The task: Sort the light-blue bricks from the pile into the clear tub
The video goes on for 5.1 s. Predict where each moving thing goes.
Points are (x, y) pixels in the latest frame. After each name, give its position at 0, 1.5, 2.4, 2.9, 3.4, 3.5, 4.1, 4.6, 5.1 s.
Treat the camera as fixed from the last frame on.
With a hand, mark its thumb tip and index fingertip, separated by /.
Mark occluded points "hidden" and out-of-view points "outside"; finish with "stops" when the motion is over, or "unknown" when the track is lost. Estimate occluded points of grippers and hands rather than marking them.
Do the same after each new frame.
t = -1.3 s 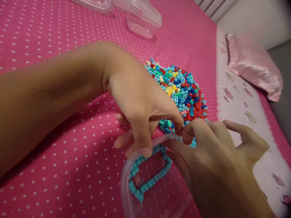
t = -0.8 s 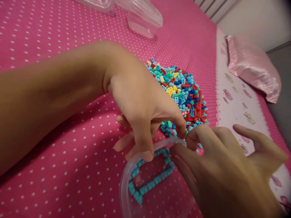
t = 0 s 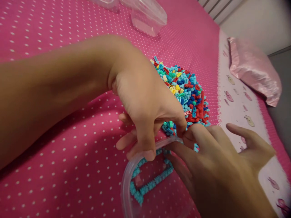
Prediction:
clear plastic tub: (159, 183) (164, 191) (161, 189) (160, 189) stops
left hand: (146, 154)/(175, 149) (152, 165)/(184, 141) (155, 155)/(186, 142) (151, 155)/(181, 148) (147, 152)/(182, 149) (149, 157)/(182, 153) (149, 159)/(177, 153) (147, 154)/(172, 151) (149, 155)/(171, 155)
right hand: (186, 145)/(177, 152) (190, 156)/(181, 159) (190, 151)/(176, 152) (193, 158)/(177, 156) (188, 154)/(177, 154) (191, 154)/(177, 156) (189, 158)/(176, 159) (185, 153)/(174, 155) (183, 148)/(173, 147)

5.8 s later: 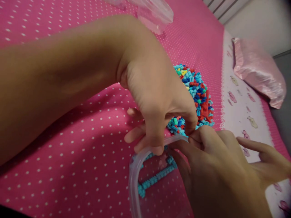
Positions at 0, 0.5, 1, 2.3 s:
clear plastic tub: (165, 182) (166, 180) (173, 183) (169, 183)
left hand: (154, 147)/(179, 149) (154, 144)/(185, 144) (151, 161)/(190, 140) (155, 151)/(190, 139)
right hand: (193, 152)/(180, 154) (200, 151)/(187, 150) (198, 160)/(187, 162) (197, 155)/(185, 157)

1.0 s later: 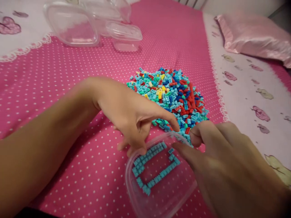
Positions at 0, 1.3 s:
left hand: (137, 162)/(178, 136) (141, 154)/(179, 135)

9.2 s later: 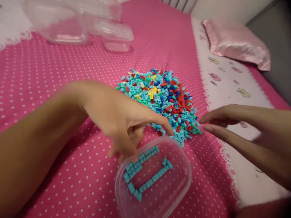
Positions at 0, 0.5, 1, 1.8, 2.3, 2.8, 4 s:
clear plastic tub: (153, 179) (153, 172) (155, 179) (153, 188) stops
small light-blue brick: hidden hidden (183, 139) (144, 168) hidden hidden hidden
left hand: (124, 161)/(173, 139) (125, 166)/(168, 135) (130, 174)/(172, 139) (135, 162)/(171, 145) (135, 160)/(171, 145) (130, 160)/(171, 146) (129, 158)/(170, 147)

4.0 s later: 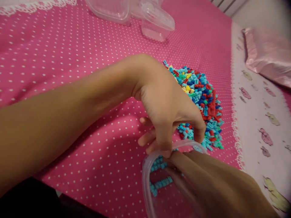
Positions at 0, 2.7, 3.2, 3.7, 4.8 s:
clear plastic tub: (176, 183) (176, 183) (175, 183) (179, 174) (184, 183)
left hand: (157, 147)/(197, 149) (164, 155)/(198, 149) (159, 152)/(197, 150) (173, 160)/(200, 142) (192, 175)/(186, 162)

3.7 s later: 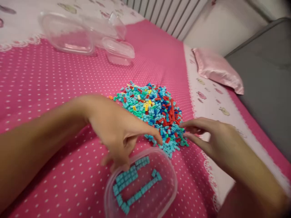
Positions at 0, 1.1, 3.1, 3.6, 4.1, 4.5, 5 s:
clear plastic tub: (141, 186) (139, 194) (141, 179) (141, 180) stops
left hand: (130, 175)/(164, 149) (141, 185)/(146, 172) outside/(144, 178) outside/(142, 178) outside/(132, 187) outside/(139, 180) outside/(140, 186)

